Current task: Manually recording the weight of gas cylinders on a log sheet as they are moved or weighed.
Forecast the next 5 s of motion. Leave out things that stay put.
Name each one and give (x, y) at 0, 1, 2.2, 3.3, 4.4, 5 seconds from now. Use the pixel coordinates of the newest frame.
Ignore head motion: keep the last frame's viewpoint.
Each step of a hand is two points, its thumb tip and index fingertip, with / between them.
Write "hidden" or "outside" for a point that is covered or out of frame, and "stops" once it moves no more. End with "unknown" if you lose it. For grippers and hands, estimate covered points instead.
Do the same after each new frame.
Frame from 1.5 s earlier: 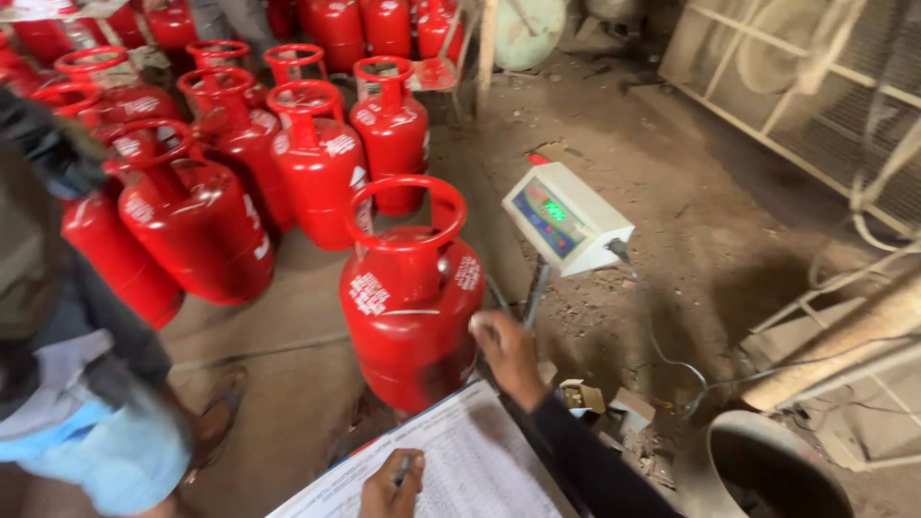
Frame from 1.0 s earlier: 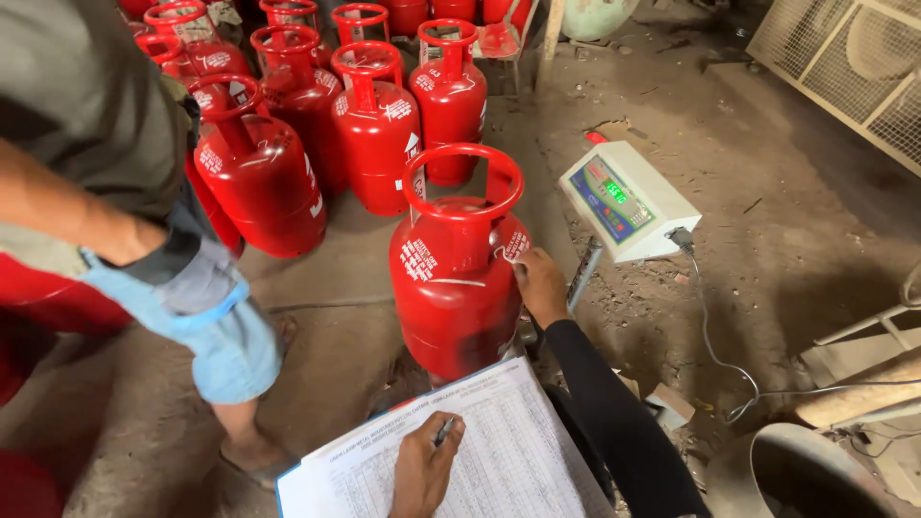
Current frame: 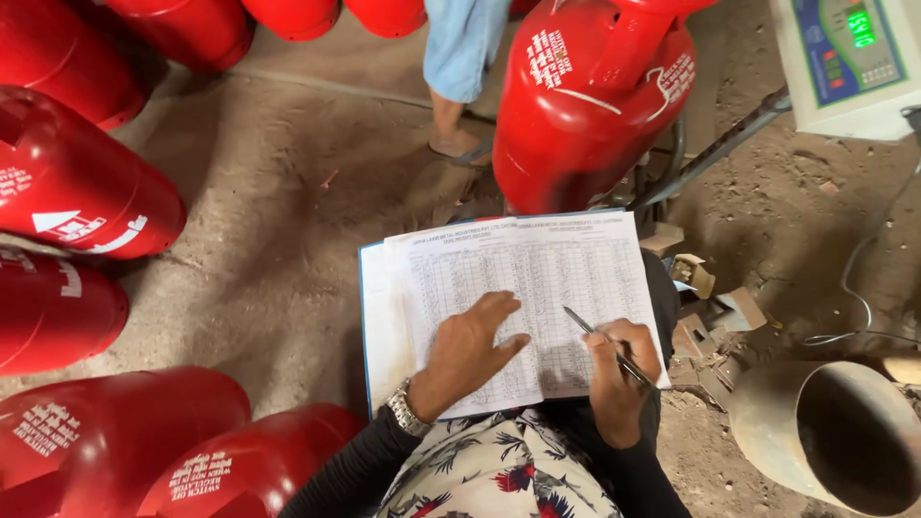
dark ballpoint pen: (610, 348) (497, 314) (505, 318) (533, 286) (520, 302) (516, 50)
log sheets in blue folder: (515, 314) (503, 314) (502, 326) (473, 287) (489, 322) (495, 334)
red gas cylinder: hidden hidden hidden outside outside (555, 145)
left hand: (525, 341)/(514, 305) (467, 362)/(463, 335) (473, 361)/(462, 343) (537, 302)/(531, 294) (538, 311)/(528, 307) (527, 33)/outside
right hand: (595, 331)/(602, 336) (465, 300)/(473, 307) (477, 311)/(482, 313) (603, 237)/(605, 228) (576, 271)/(578, 263) (567, 284)/(564, 283)

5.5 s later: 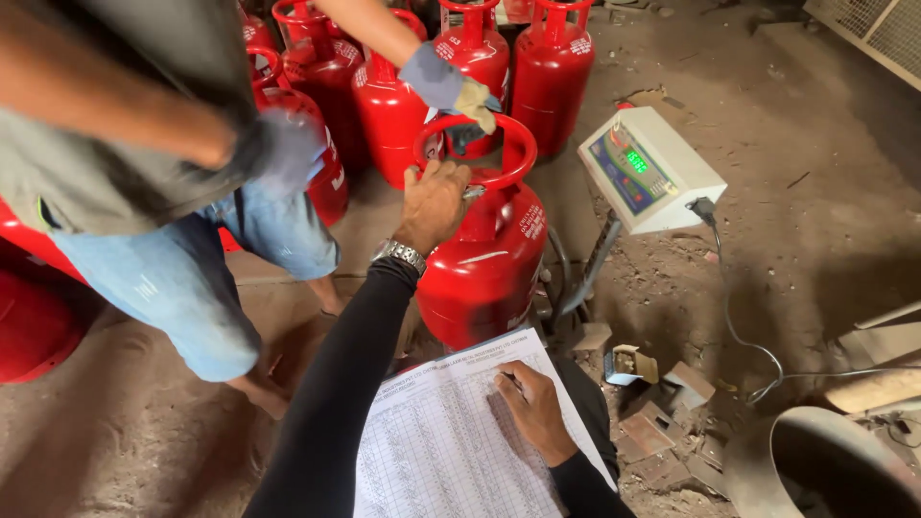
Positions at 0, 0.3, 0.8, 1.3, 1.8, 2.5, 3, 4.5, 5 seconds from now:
dark ballpoint pen: (472, 193) (469, 190) (438, 358) (438, 418) (447, 409) (462, 449) (570, 481) (497, 462) (498, 460)
small white chalk piece: (507, 376) (501, 376) (505, 364) (516, 305) (501, 218) hidden hidden (324, 457) (323, 457)
log sheets in blue folder: (468, 439) (465, 434) (439, 434) (471, 413) (439, 416) (441, 440) stops
red gas cylinder: (482, 256) (483, 254) (446, 247) stops
left hand: (478, 196)/(466, 181) (479, 193)/(465, 184) (457, 350)/(471, 365) (454, 407)/(453, 412) (463, 402)/(459, 404) (446, 415)/(489, 415) (474, 462)/(456, 422) (348, 448)/(346, 438) (348, 448)/(345, 440)
right hand: (497, 377)/(497, 374) (494, 377)/(494, 369) (503, 372)/(496, 357) (515, 312)/(515, 302) (507, 218)/(509, 218) (457, 460)/(454, 440) (545, 480)/(575, 434) (467, 449)/(469, 457) (467, 447)/(469, 459)

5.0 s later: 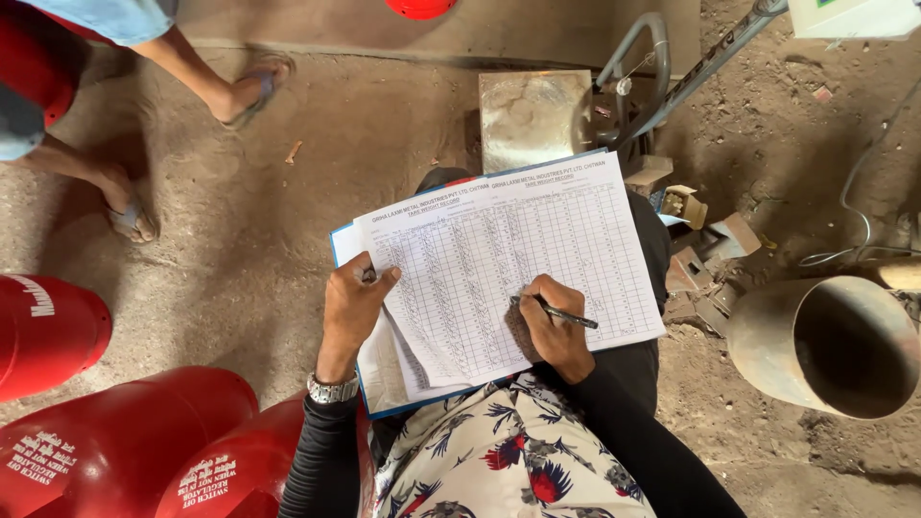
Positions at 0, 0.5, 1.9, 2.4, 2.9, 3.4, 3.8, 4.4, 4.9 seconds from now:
dark ballpoint pen: (558, 312) (560, 320) outside outside outside (472, 229) (467, 239) (486, 239) (479, 279)
small white chalk piece: (368, 273) (370, 274) (579, 268) (567, 274) (585, 246) (605, 214) (623, 186) (639, 62) (488, 180)
log sheets in blue folder: (499, 281) (507, 289) (501, 277) (494, 278) (490, 281) (484, 280) (503, 255) (482, 267) (478, 298)
red gas cylinder: hidden hidden (555, 75) (584, 74) (581, 84) (567, 71) stops
left hand: (396, 270)/(392, 260) (398, 272)/(394, 258) outside outside outside (498, 222)/(510, 233) (487, 233)/(493, 238) (506, 229)/(507, 243) (471, 251)/(518, 247)
right hand: (526, 293)/(526, 305) (526, 300)/(531, 313) (573, 274)/(576, 267) (563, 278)/(561, 273) (459, 349)/(465, 348) (484, 345)/(483, 344) (624, 199)/(621, 177) (644, 67)/(648, 60) (493, 296)/(485, 277)

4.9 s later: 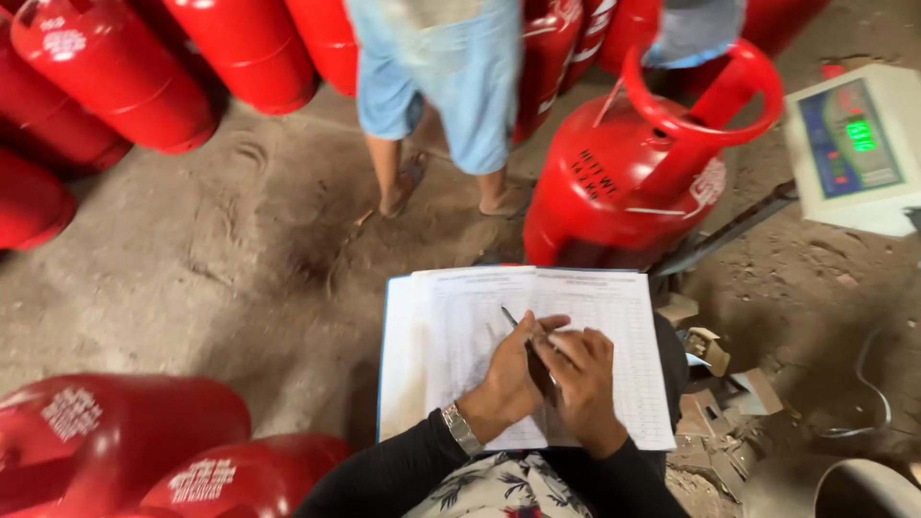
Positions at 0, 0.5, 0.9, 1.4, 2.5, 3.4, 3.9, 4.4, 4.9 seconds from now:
dark ballpoint pen: (530, 342) (526, 362) (528, 366) (735, 442) (551, 381) (556, 384) (520, 368) (535, 343) (521, 326)
small white chalk piece: (547, 263) (409, 329) (412, 330) hidden hidden hidden hidden (615, 323) (607, 332)
left hand: (525, 318)/(566, 324) (432, 332)/(424, 317) (430, 334)/(420, 315) (437, 337)/(426, 308) (502, 358)/(488, 297) (506, 357)/(494, 299) (532, 332)/(548, 334) (554, 342)/(554, 345) (543, 326)/(544, 335)
right hand: (542, 359)/(540, 339) (515, 398)/(516, 373) (498, 408)/(512, 376) (717, 407)/(715, 404) (530, 361)/(530, 368) (535, 365)/(537, 375) (538, 367)/(544, 335) (615, 320)/(615, 314) (612, 328)/(612, 320)

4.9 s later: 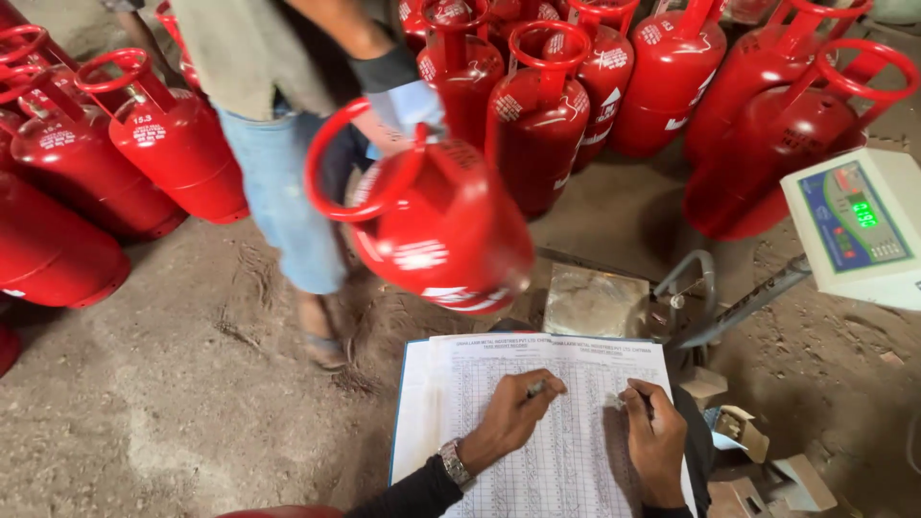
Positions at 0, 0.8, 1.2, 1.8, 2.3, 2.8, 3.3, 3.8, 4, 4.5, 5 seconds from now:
dark ballpoint pen: (535, 388) (619, 217) (664, 192) (647, 178) (554, 302) (539, 369) (561, 372) (552, 377) (558, 425) outside (633, 483)
small white chalk piece: (625, 396) hidden hidden (497, 427) (569, 383) (651, 333) (670, 216) (633, 294) (616, 328) (573, 420) (567, 413)
log sheets in blue folder: (535, 429) (547, 423) (575, 424) (571, 424) (537, 410) (565, 391) (548, 396) (538, 423) (552, 420) (541, 419) (548, 427)
red gas cylinder: (439, 223) (631, 259) (637, 251) (628, 258) (639, 178) stops
left hand: (557, 388)/(558, 397) (629, 220)/(618, 203) (675, 191)/(652, 178) (664, 181)/(644, 175) (575, 299)/(587, 318) (559, 366)/(560, 374) (579, 370)/(575, 377) (551, 349)/(582, 352) (557, 382)/(596, 397) (596, 434)/(587, 412) (596, 426)/(583, 396)
right hand: (629, 391)/(630, 383) (634, 396)/(633, 393) (590, 497)/(587, 485) (497, 455)/(502, 458) (510, 481)/(512, 484) (650, 341)/(646, 327) (671, 226)/(675, 226) (590, 368)/(588, 352) (560, 436)/(565, 412) (648, 509)/(687, 490) (620, 489)/(626, 457)

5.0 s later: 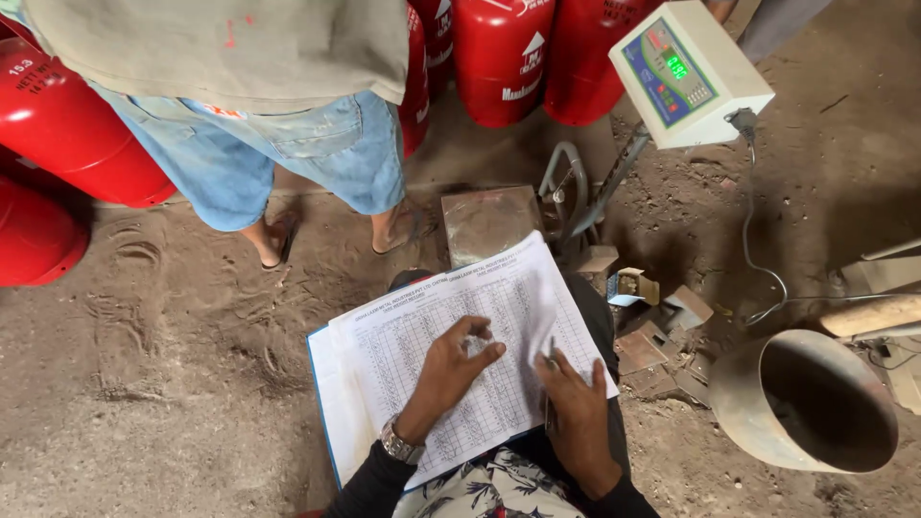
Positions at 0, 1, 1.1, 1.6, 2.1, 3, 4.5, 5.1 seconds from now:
dark ballpoint pen: (550, 381) (461, 361) (451, 373) (449, 375) (448, 369) (451, 382) (441, 387) (497, 340)
small white chalk piece: (475, 344) (342, 362) (341, 362) (345, 367) (344, 363) hidden hidden (491, 298)
log sheets in blue folder: (463, 363) (459, 364) (457, 362) (456, 363) (457, 359) (460, 375) (480, 349) (465, 353)
red gas cylinder: hidden outside outside outside outside outside (525, 172) (521, 174)
left hand: (501, 346)/(487, 323) (363, 358)/(353, 350) (362, 358)/(350, 347) (364, 360)/(352, 346) (364, 360)/(353, 347) (351, 325)/(314, 305) (531, 98)/(506, 87) (479, 298)/(500, 302)
right hand: (542, 391)/(538, 362) (436, 355)/(436, 352) (426, 365)/(429, 364) (424, 367)/(426, 374) (424, 361)/(428, 369) (427, 376)/(431, 381) (415, 383)/(428, 394) (501, 344)/(503, 312)

